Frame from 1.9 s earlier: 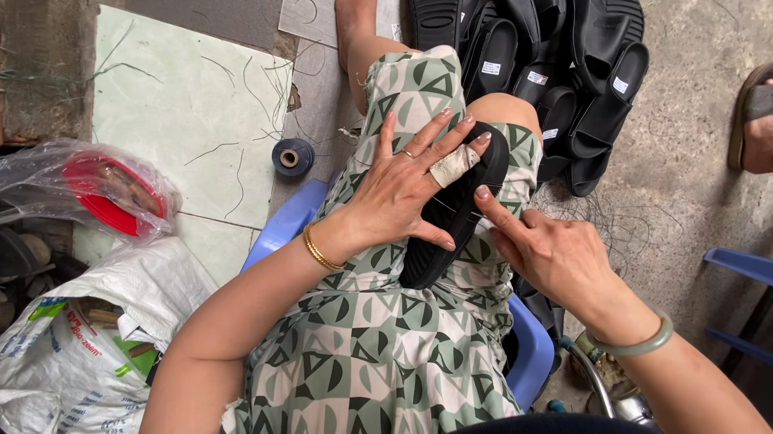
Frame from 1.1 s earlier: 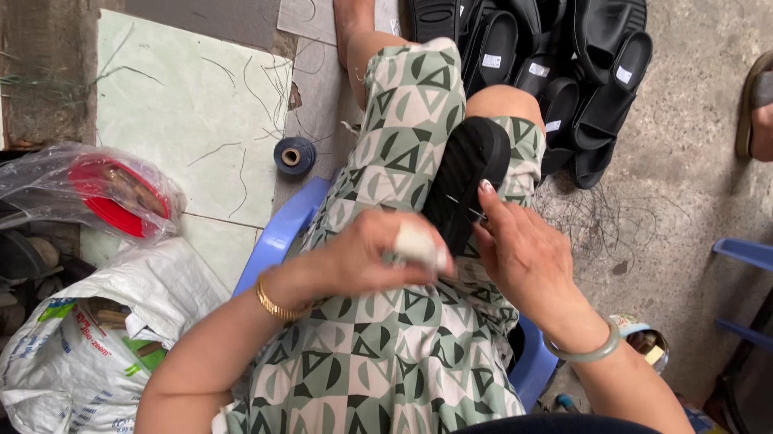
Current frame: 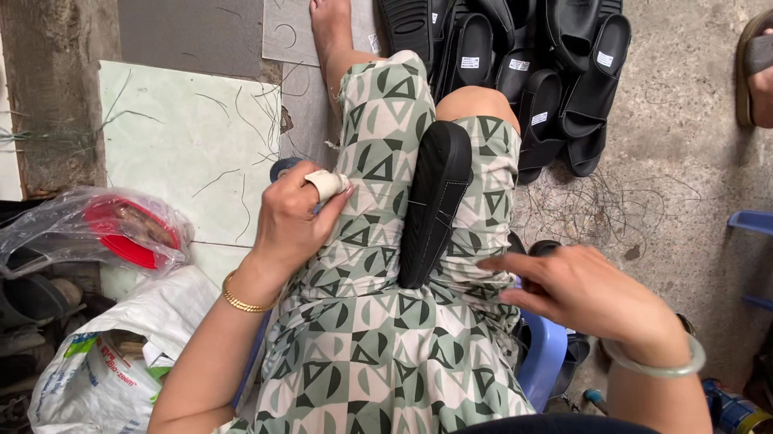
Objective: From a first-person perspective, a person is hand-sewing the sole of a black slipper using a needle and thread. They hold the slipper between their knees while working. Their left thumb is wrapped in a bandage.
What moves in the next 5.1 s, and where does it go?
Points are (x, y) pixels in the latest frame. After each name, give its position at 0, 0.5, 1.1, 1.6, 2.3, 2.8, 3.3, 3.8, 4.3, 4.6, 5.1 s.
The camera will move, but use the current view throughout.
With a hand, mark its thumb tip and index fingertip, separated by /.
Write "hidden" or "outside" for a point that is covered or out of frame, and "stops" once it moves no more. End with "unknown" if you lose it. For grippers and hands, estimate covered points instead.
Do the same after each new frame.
wooden-handled sewing awl: hidden (488, 229) (487, 237) (460, 244) (524, 234) (600, 227) (474, 229) (471, 220) (467, 210) (459, 213) (468, 221)
sewing thread: (431, 215) (447, 219) (445, 221) (439, 224) (445, 212) (447, 209) (427, 204) (427, 204) (427, 204) (418, 196) (440, 204)
left hand: (348, 198)/(343, 192) (415, 247)/(409, 195) (414, 245)/(408, 204) (410, 244)/(405, 208) (416, 94)/(404, 114) (282, 55)/(285, 100) (434, 246)/(436, 140) (441, 246)/(446, 137) (414, 214)/(388, 191) (404, 208)/(402, 204) (416, 218)/(410, 183)
right hand: (507, 298)/(496, 274) (463, 236)/(464, 232) (449, 258)/(453, 255) (447, 234)/(449, 236) (489, 230)/(488, 240) (592, 213)/(607, 195) (479, 242)/(456, 204) (483, 231)/(453, 187) (456, 236)/(460, 183) (455, 226)/(451, 185) (564, 258)/(554, 230)

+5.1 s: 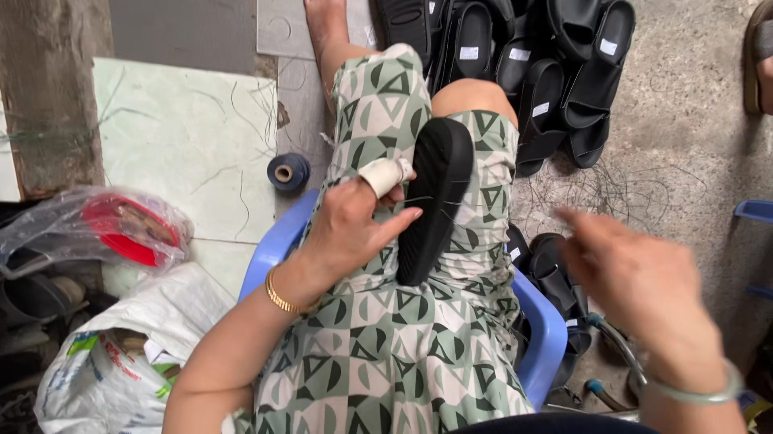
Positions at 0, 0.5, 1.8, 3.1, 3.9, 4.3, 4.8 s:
wooden-handled sewing awl: (469, 217) (478, 225) (474, 225) (455, 201) (533, 220) (494, 220) (490, 182)
sewing thread: (440, 201) (441, 205) (417, 187) (418, 185) (446, 201) (442, 201) (435, 185)
left hand: (415, 215)/(409, 180) (381, 190)/(358, 192) (434, 233)/(443, 115) (399, 198)/(403, 177) (394, 196)/(396, 180) (398, 180)/(401, 172) outside/(320, 7)
right hand: (567, 254)/(556, 226) (451, 238)/(462, 229) (484, 237)/(459, 198) (460, 216)/(457, 175) (494, 225)/(502, 210) (460, 227)/(465, 229) (466, 168)/(476, 187)

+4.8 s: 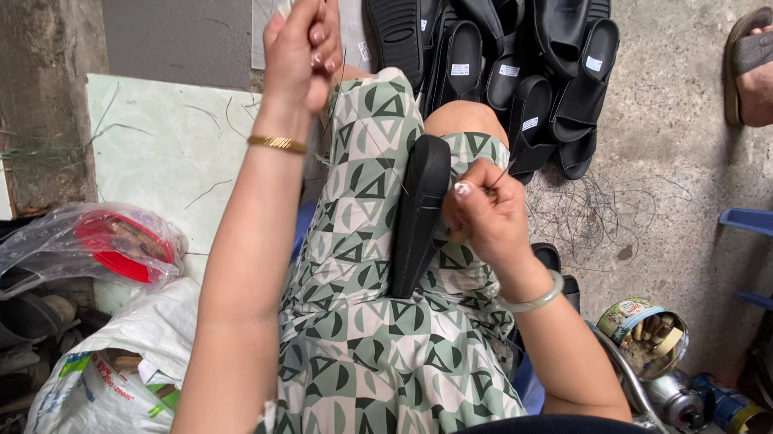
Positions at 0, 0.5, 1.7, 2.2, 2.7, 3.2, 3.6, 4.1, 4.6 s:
wooden-handled sewing awl: (483, 203) (467, 225) (464, 218) (450, 213) (452, 226) (454, 237) (481, 234) (502, 228) (478, 197)
sewing thread: (430, 207) (422, 210) (422, 210) (413, 205) (447, 218) (408, 222) (429, 222) (406, 218) (427, 199)
left hand: (324, 1)/(316, 34) (428, 251)/(430, 146) (402, 199)/(395, 174) (399, 223)/(398, 194) (431, 242)/(403, 224) (395, 253)/(382, 239) (379, 246)/(355, 243) (390, 263)/(361, 273) (360, 9)/(372, 29)
right hand: (459, 189)/(470, 207) (479, 246)/(453, 206) (464, 237)/(456, 195) (458, 233)/(444, 200) (506, 296)/(534, 304) (431, 249)/(450, 249) (444, 257)/(450, 256) (464, 246)/(468, 241) (450, 188)/(459, 199)

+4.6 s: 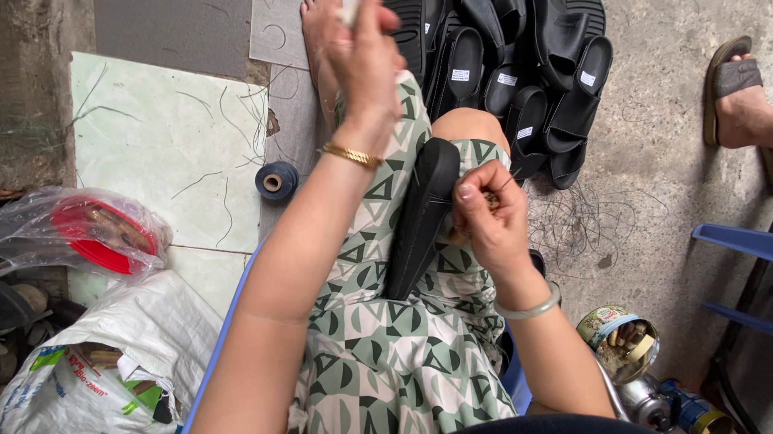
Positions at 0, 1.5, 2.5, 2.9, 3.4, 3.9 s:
black slipper with stitched sole: (422, 217) (420, 229) (427, 241) (428, 232) stops
wooden-handled sewing awl: (488, 203) (473, 212) hidden hidden (511, 239) (516, 235)
sewing thread: (437, 203) hidden (430, 211) (424, 214) (451, 219) (449, 218)
left hand: (379, 9)/(390, 29) (443, 249)/(453, 147) (431, 240)/(419, 190) (406, 244)/(375, 248) (396, 229)/(383, 233) (398, 232)/(390, 231)
right hand: (461, 192)/(468, 204) (471, 227)/(463, 183) (517, 251)/(478, 200) (524, 281)/(547, 301) (467, 249)/(473, 239) (478, 244)/(481, 229)

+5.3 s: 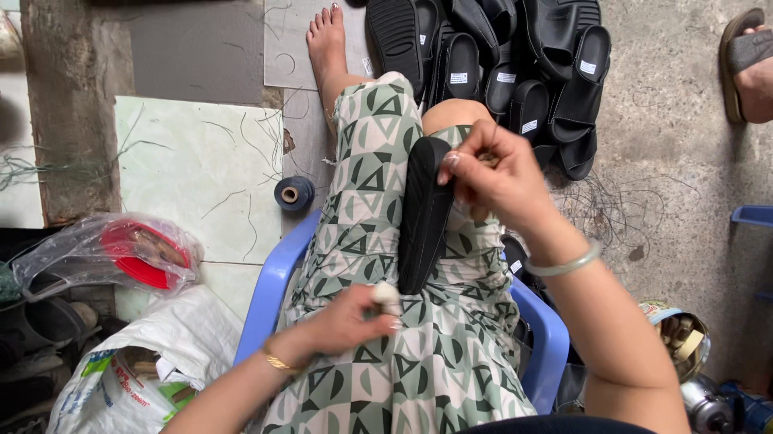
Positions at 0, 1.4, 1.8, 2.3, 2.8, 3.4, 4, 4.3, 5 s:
wooden-handled sewing awl: (484, 162) (479, 201) (470, 199) (475, 201) (473, 205) (468, 202) (552, 217) (515, 227) (510, 216)
sewing thread: (432, 199) (424, 187) (424, 187) (424, 187) (424, 187) (424, 188) (443, 201) (458, 209) (452, 195)
left hand: (402, 330)/(394, 333) (445, 239)/(444, 136) (448, 238)/(443, 137) (449, 239)/(441, 136) (420, 212)/(414, 162) (417, 213)/(414, 190) (406, 241)/(392, 225) (447, 219)/(437, 223) (436, 230)/(425, 234)
right hand: (445, 162)/(467, 170) (482, 220)/(459, 170) (468, 214)/(451, 165) (475, 214)/(451, 173) (466, 226)/(456, 180) (470, 216)/(455, 183) (514, 217)/(521, 219) (471, 229)/(478, 240) (467, 196)/(485, 213)

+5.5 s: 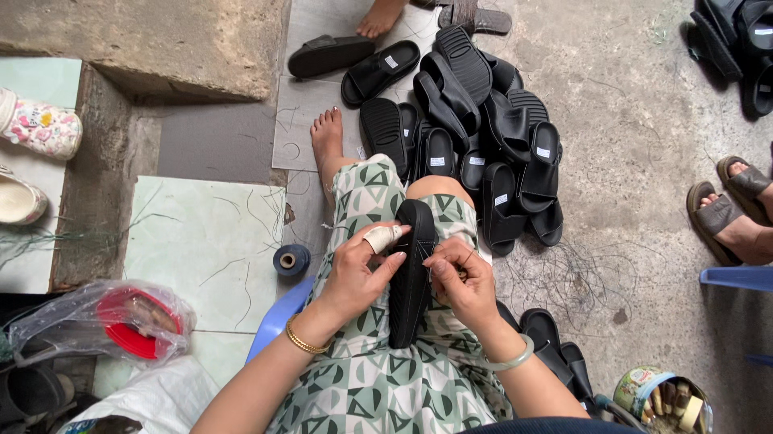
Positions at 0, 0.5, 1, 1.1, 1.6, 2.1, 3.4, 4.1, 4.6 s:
wooden-handled sewing awl: (459, 275) (426, 308) (418, 311) (458, 329) hidden hidden hidden hidden hidden
sewing thread: (425, 251) (415, 256) (412, 260) (428, 266) (423, 266) (423, 266) (434, 248) (425, 252) (437, 253)
small red thread cutter: hidden hidden hidden hidden (485, 279) (480, 274) (453, 258) stops
left hand: (405, 257)/(406, 234) (403, 378)/(403, 368) (389, 387)/(380, 390) (299, 363)/(316, 338) (374, 251)/(355, 217) (364, 240)/(354, 218) (429, 242)/(427, 246) (408, 253)/(390, 260) (430, 255)/(424, 260)
right hand: (437, 265)/(427, 270) (442, 272)/(431, 283) (423, 270)/(411, 285) (453, 284)/(449, 294) (499, 289)/(494, 288) (471, 276)/(479, 288) (437, 259)/(445, 251) stops

